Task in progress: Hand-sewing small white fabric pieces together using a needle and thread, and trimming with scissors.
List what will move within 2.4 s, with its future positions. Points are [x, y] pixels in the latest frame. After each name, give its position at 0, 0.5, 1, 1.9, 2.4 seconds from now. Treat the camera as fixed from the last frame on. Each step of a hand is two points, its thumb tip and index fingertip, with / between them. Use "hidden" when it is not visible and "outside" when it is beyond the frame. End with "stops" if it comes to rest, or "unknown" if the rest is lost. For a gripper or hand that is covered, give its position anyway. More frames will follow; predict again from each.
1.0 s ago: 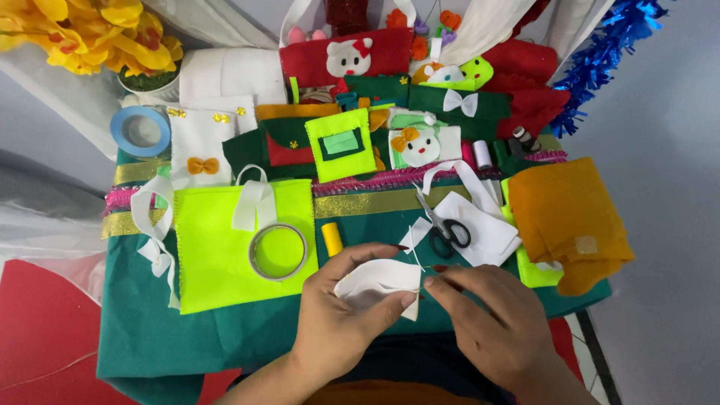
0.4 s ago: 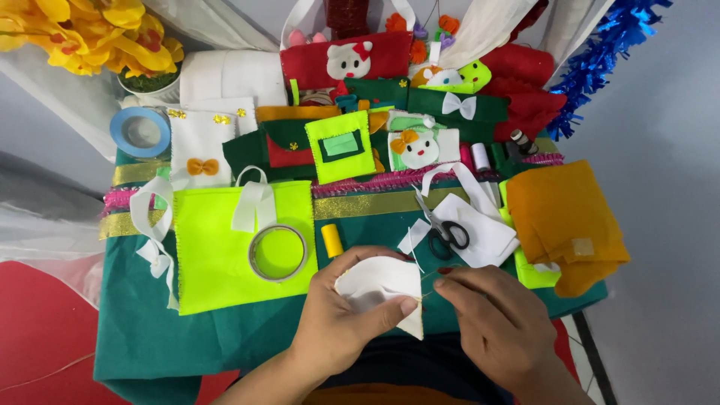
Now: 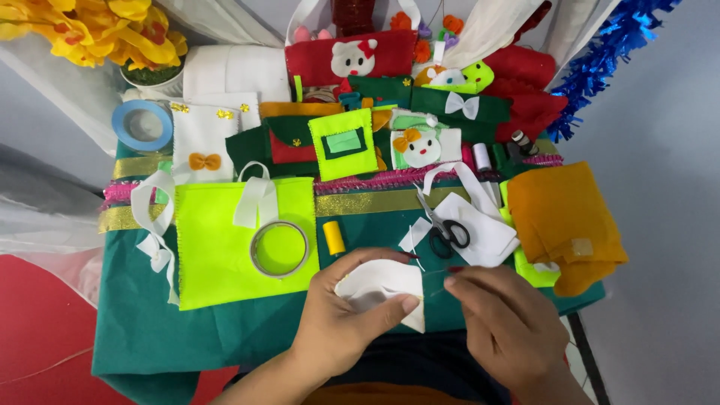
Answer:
sewing needle with thread: [439, 291] [425, 295] [424, 289] [430, 297] [432, 294]
right hand: [466, 287]/[447, 278] [448, 302]/[433, 288] [446, 304]/[430, 287] [456, 296]/[438, 287] [456, 294]/[438, 287]

